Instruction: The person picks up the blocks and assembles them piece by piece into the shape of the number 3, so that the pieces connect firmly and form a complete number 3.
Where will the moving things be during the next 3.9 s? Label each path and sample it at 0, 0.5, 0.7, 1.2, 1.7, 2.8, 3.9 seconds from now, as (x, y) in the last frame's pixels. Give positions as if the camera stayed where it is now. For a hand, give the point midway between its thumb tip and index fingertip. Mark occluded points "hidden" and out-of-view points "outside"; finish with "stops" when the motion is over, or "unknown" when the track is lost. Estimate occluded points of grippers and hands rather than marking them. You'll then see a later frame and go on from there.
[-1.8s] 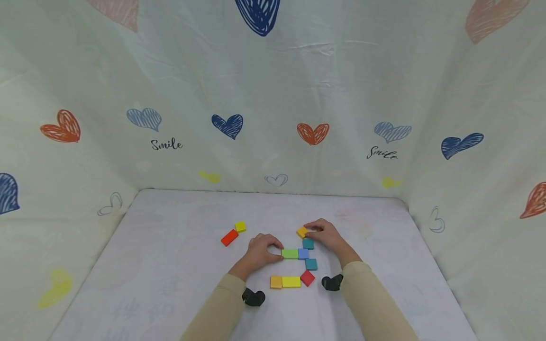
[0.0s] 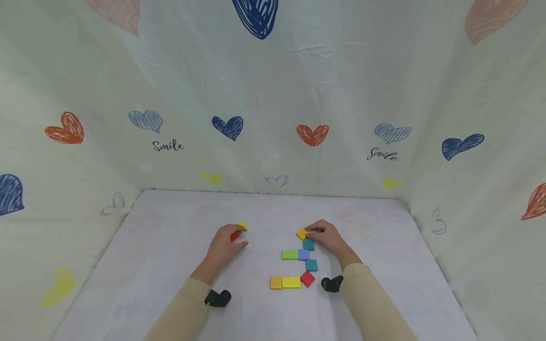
red rectangular block: (235, 236) (230, 238) (230, 238) (231, 238) (235, 242) (279, 232) (287, 231)
left hand: (243, 240) (226, 242) (225, 243) (225, 245) (228, 248) (273, 237) (282, 235)

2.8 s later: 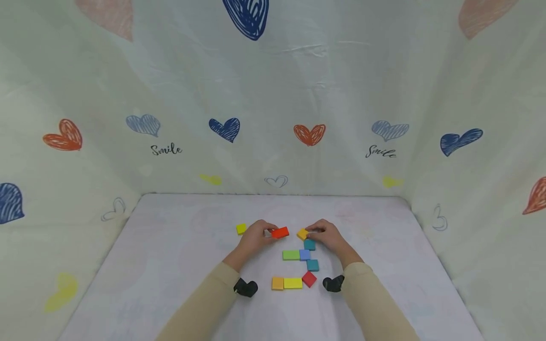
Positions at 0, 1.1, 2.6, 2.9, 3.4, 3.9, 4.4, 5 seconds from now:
left hand: (274, 237) (283, 235) (279, 234) (279, 234) (280, 234) (271, 231) (249, 228) (240, 234)

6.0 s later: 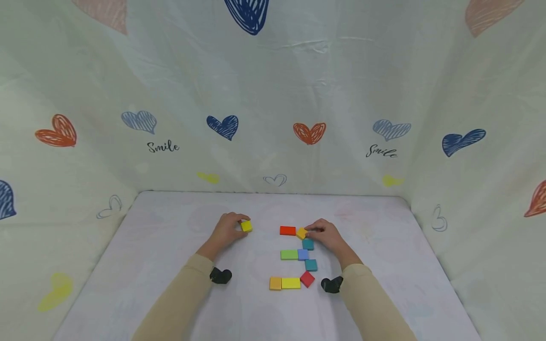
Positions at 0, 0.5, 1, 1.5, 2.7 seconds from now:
yellow square block: (247, 226) (260, 227) (270, 228) (275, 230) (275, 230)
left hand: (244, 229) (258, 230) (269, 232) (273, 233) (274, 232)

